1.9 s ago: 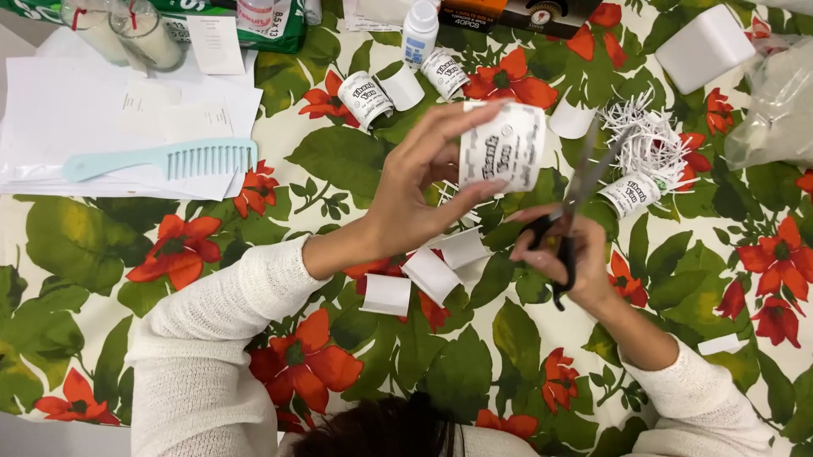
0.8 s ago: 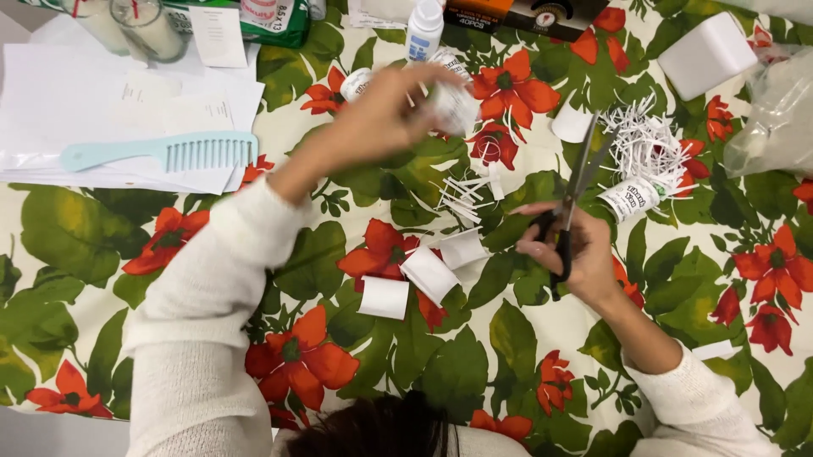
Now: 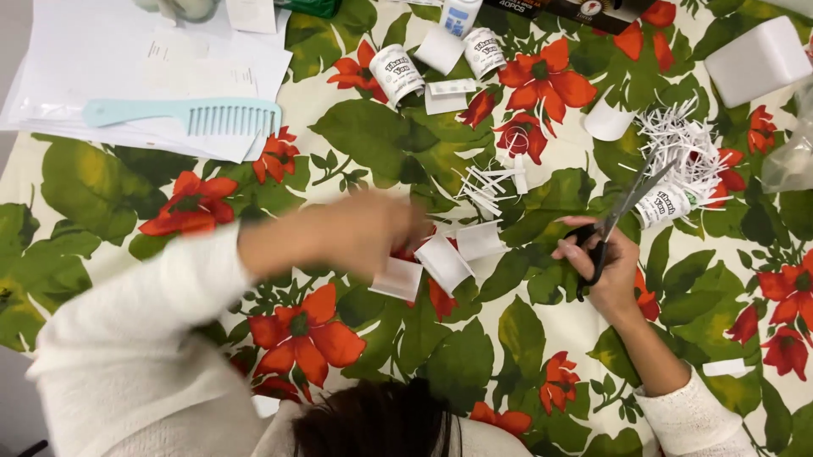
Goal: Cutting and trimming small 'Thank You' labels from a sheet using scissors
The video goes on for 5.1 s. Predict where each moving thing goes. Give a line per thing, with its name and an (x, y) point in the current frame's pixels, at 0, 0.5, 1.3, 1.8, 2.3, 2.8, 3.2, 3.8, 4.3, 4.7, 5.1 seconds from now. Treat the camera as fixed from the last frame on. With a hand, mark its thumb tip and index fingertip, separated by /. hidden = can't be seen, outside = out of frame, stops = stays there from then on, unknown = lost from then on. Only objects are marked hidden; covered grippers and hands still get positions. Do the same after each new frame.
black-handled scissors: (606, 226) (594, 228) (623, 207) (581, 251) (566, 249) (565, 249) (563, 246) (561, 246) (558, 234) (567, 226) (613, 179)
white Thank You label: (396, 278) (461, 245) (539, 203) (531, 177) (526, 189) (526, 192) (524, 193) (529, 201) (524, 190) (523, 185) (513, 210)
left hand: (384, 258)/(406, 256) (440, 265)/(444, 259) (539, 231)/(533, 201) (534, 185)/(526, 179) (538, 198)/(524, 193) (536, 197)/(523, 193) (534, 196)/(519, 192) (542, 202)/(524, 201) (538, 192)/(519, 192) (539, 182)/(520, 181) (539, 229)/(550, 179)
right hand: (560, 242)/(564, 222) (536, 259)/(538, 223) (535, 238)/(574, 180) (559, 314)/(541, 257) (546, 307)/(544, 264) (543, 302)/(543, 265) (541, 298)/(548, 270) (535, 296)/(544, 270) (536, 279)/(541, 258) (536, 265)/(543, 249) (544, 229)/(554, 189)

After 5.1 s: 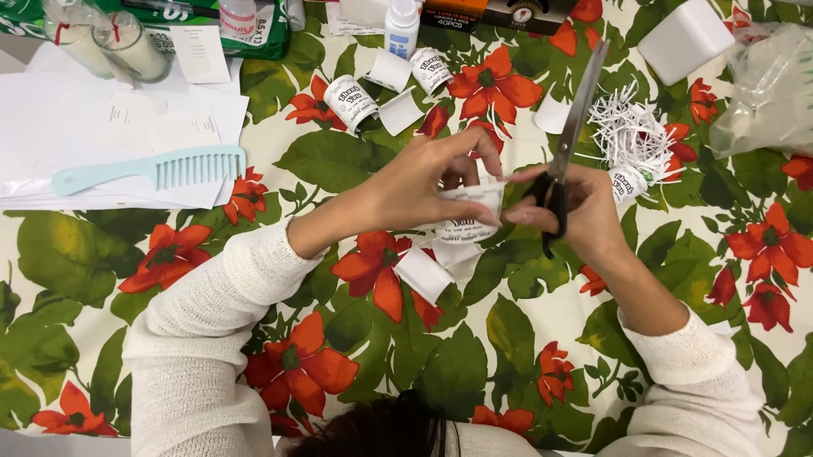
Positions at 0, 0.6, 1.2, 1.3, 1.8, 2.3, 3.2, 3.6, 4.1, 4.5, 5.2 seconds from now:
black-handled scissors: (559, 168) (575, 153) (585, 167) (573, 177) (523, 222) (524, 220) (525, 220) (524, 221) (523, 214) stops
white Thank You label: (470, 211) (478, 163) (488, 155) (480, 144) (467, 135) (467, 139) (472, 141) (471, 142) (469, 140) (468, 141) (487, 162)
left hand: (495, 224)/(497, 177) (476, 168)/(463, 123) (486, 186)/(489, 144) (484, 180)/(480, 134) (476, 170)/(462, 115) (479, 172)/(470, 120) (481, 176)/(469, 128) (479, 177)/(471, 130) (479, 175)/(468, 130) (481, 173)/(469, 131) (490, 195)/(486, 151)
right hand: (504, 223)/(509, 184) (511, 193)/(527, 163) (511, 197)/(529, 174) (511, 211)/(519, 185) (490, 273)/(491, 233) (490, 265)/(493, 231) (490, 265)/(493, 231) (490, 266)/(493, 232) (490, 263)/(500, 236) (489, 257)/(504, 236) (491, 254)/(498, 236)

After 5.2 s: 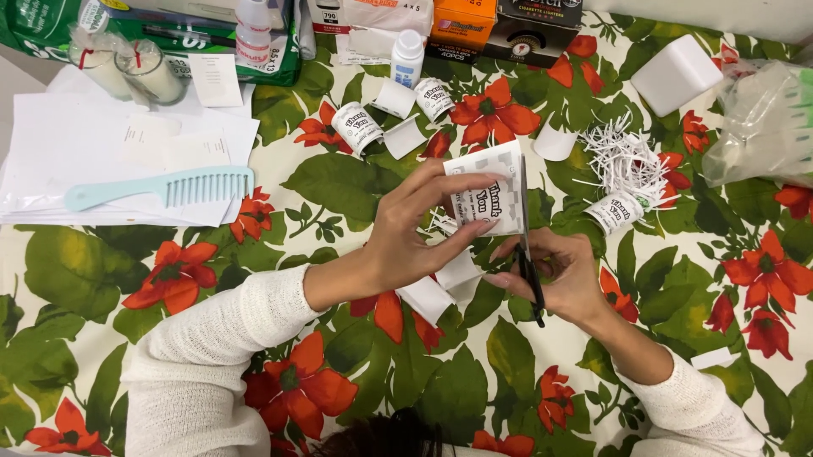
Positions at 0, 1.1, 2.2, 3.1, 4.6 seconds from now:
black-handled scissors: (526, 236) (525, 224) (541, 249) (535, 246) (547, 186)
white Thank You label: (486, 190) (490, 191) (484, 196) (479, 196) (437, 151)
left hand: (490, 221)/(487, 180) (487, 219)/(495, 180) (477, 212)/(491, 208) (473, 210)/(490, 209) (433, 157)/(459, 138)
right hand: (491, 278)/(497, 260) (493, 265)/(502, 255) (534, 309)/(527, 273) (526, 296)/(528, 272) (516, 219)/(522, 214)

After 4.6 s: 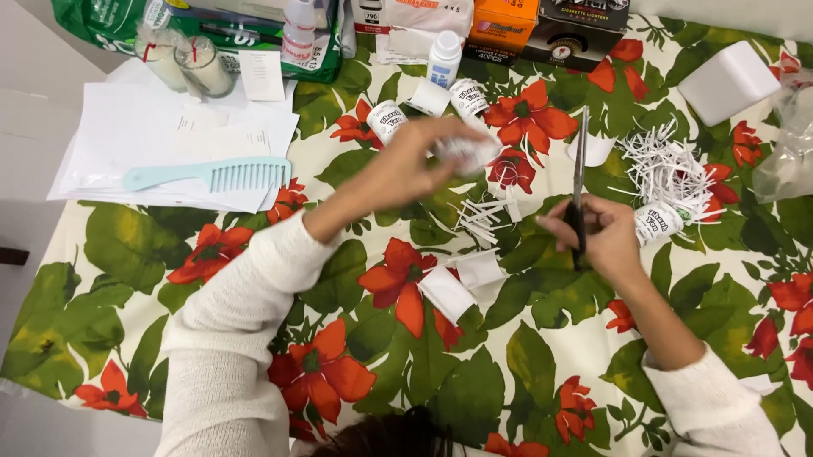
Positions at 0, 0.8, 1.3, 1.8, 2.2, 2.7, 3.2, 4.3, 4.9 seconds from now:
black-handled scissors: (578, 193) (555, 215) (556, 216) (560, 212) (617, 194) (625, 175) (581, 198) (555, 256) (554, 260)
white Thank You label: (466, 151) (476, 97) (471, 107) (466, 102) stops
white Thank You label: (479, 268) (479, 268) (479, 268) (499, 247) (517, 226) (525, 181) (500, 231) (500, 210) (500, 211)
left hand: (462, 157)/(490, 140) (475, 95)/(487, 79) (464, 95)/(477, 93) (478, 309)/(477, 278) (500, 232)/(504, 224) (483, 178)/(492, 168) (514, 231)/(506, 222) (504, 218)/(489, 223) (502, 217)/(480, 223)
right hand: (543, 224)/(550, 221) (526, 230)/(540, 222) (526, 232)/(540, 220) (528, 229)/(542, 219) (561, 245)/(559, 199) (545, 216)/(569, 176) (525, 249)/(541, 202) (543, 326)/(541, 278) (538, 321)/(540, 279)

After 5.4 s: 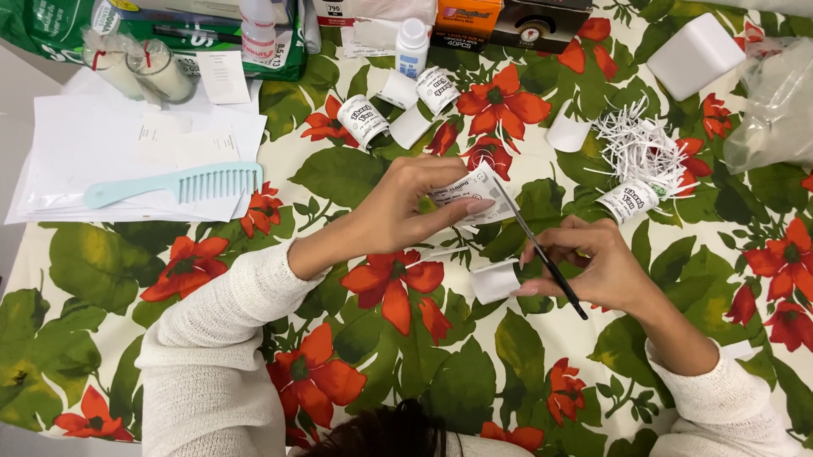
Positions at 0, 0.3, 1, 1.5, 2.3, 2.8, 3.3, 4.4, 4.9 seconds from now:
black-handled scissors: (532, 239) (532, 237) (528, 239) (528, 228) (499, 216) (503, 215) stops
white Thank You label: (474, 197) (475, 196) (478, 207) (476, 196) (444, 125) (449, 129) stops
left hand: (478, 201)/(458, 212) (480, 200)/(457, 212) (482, 212)/(465, 220) (479, 198)/(472, 208) (462, 161)/(455, 101) (463, 165)/(458, 114) (466, 170)/(465, 119) stops
right hand: (517, 292)/(525, 264) (515, 284)/(525, 262) (513, 288)/(519, 265) (509, 267)/(519, 254) (470, 270)/(471, 233) (475, 271)/(476, 236) (473, 264)/(479, 236) stops

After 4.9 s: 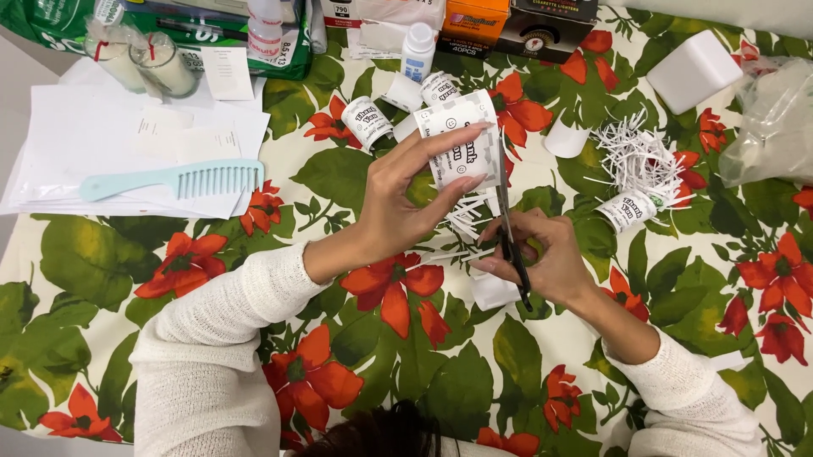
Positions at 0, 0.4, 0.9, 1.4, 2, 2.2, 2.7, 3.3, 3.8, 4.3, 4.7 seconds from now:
black-handled scissors: (506, 216) (504, 209) (505, 212) (513, 211) (515, 210) (513, 209) (518, 208) (564, 181) (549, 179) (559, 186) (538, 194)
white Thank You label: (460, 141) (459, 140) (461, 139) (477, 162) (480, 163) (479, 162) (485, 171) (489, 168) (476, 210) (479, 222) (468, 178)
left hand: (474, 179)/(474, 131) (473, 177)/(474, 129) (473, 178)/(465, 119) (487, 199)/(481, 137) (488, 200)/(485, 139) (488, 198)/(485, 138) (488, 207)/(488, 148) (486, 201)/(491, 142) (490, 211)/(499, 160) (490, 228)/(484, 226) (476, 181)/(474, 179)
right hand: (477, 265)/(484, 243) (477, 260)/(487, 245) (476, 254)/(489, 246) (478, 254)/(489, 240) (478, 245)/(490, 239) (477, 242)/(489, 238) (479, 242)/(490, 236) (499, 220)/(515, 178) (499, 235)/(508, 195) (502, 223)/(517, 185) (506, 244)/(503, 209)

